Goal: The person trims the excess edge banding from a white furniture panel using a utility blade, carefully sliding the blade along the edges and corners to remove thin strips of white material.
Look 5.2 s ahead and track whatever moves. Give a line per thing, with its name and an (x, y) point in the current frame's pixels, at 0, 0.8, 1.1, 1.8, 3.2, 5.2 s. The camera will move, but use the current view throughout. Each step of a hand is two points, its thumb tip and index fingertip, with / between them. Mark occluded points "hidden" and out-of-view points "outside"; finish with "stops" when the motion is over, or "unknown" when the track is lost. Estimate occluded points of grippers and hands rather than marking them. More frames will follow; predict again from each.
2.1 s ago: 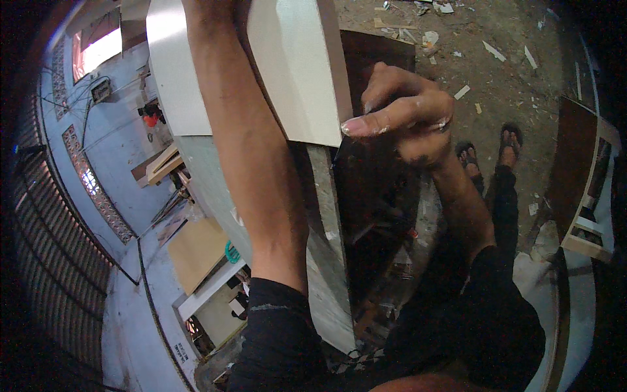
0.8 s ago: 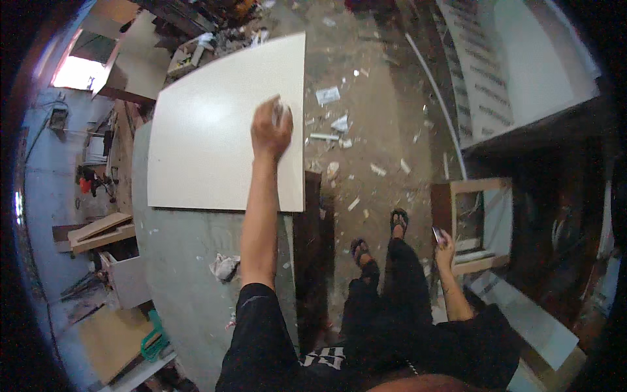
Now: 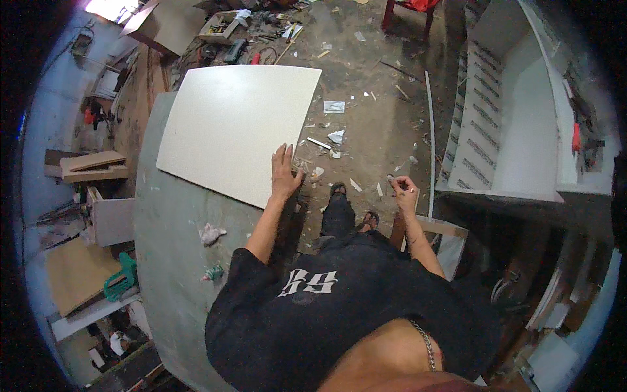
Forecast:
black utility blade: (394, 185) (329, 103) (325, 91) (323, 89) (318, 83) (328, 95)
left hand: (300, 169)/(290, 145) (311, 74)/(310, 73) (308, 73)/(306, 73) (307, 74)/(305, 74) (300, 72)/(294, 68) (300, 72)/(295, 69)
right hand: (389, 178)/(393, 183) (331, 103)/(330, 102) (326, 92)/(326, 91) (324, 89)/(324, 88) (321, 82)/(314, 82) (330, 96)/(329, 93)

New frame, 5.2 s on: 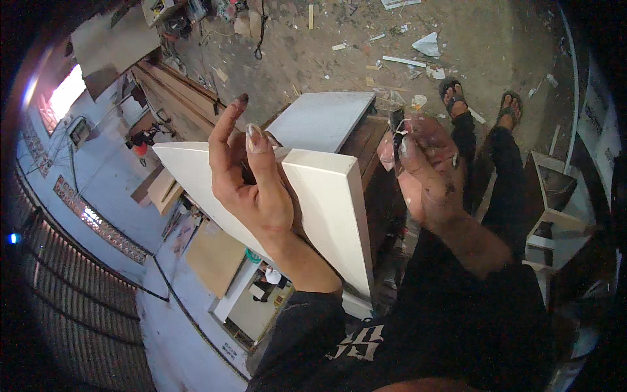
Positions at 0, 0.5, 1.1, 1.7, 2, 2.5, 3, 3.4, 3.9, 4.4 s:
black utility blade: (397, 142) (378, 180) (377, 199) (373, 204) (373, 203) (366, 205) (427, 197) (562, 241) outside (308, 341)
left hand: (251, 126)/(235, 104) (250, 126)/(241, 104) (252, 125)/(244, 105) (250, 125)/(244, 107) (250, 127)/(242, 108) (252, 128)/(247, 111) (288, 143)/(248, 108) (397, 201)/(318, 157) (369, 301)/(324, 294) (392, 310)/(350, 292)
right hand: (406, 150)/(399, 124) (361, 171)/(365, 149) (353, 184)/(352, 119) (348, 191)/(341, 124) (352, 192)/(345, 128) (351, 195)/(340, 133) (423, 155)/(424, 108) (551, 182)/(566, 152) outside (308, 301)/(305, 293)

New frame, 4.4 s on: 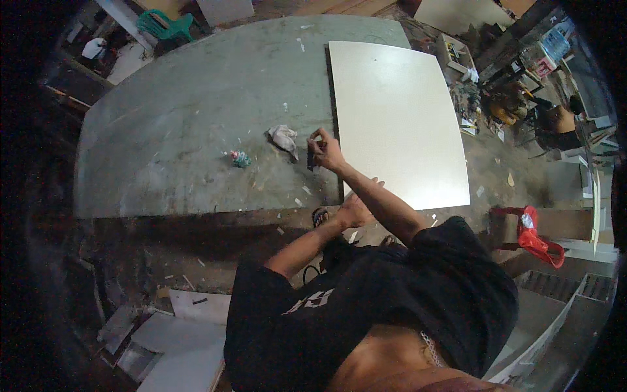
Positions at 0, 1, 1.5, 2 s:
white furniture panel: (397, 120) (380, 126) (379, 127) (412, 76)
left hand: (380, 216)/(383, 190) (315, 214)/(297, 222) (340, 207)/(336, 210) (310, 178)/(307, 169)
right hand: (308, 143)/(313, 141) (431, 134)/(431, 134) (432, 103)/(432, 110) (500, 109)/(494, 102)

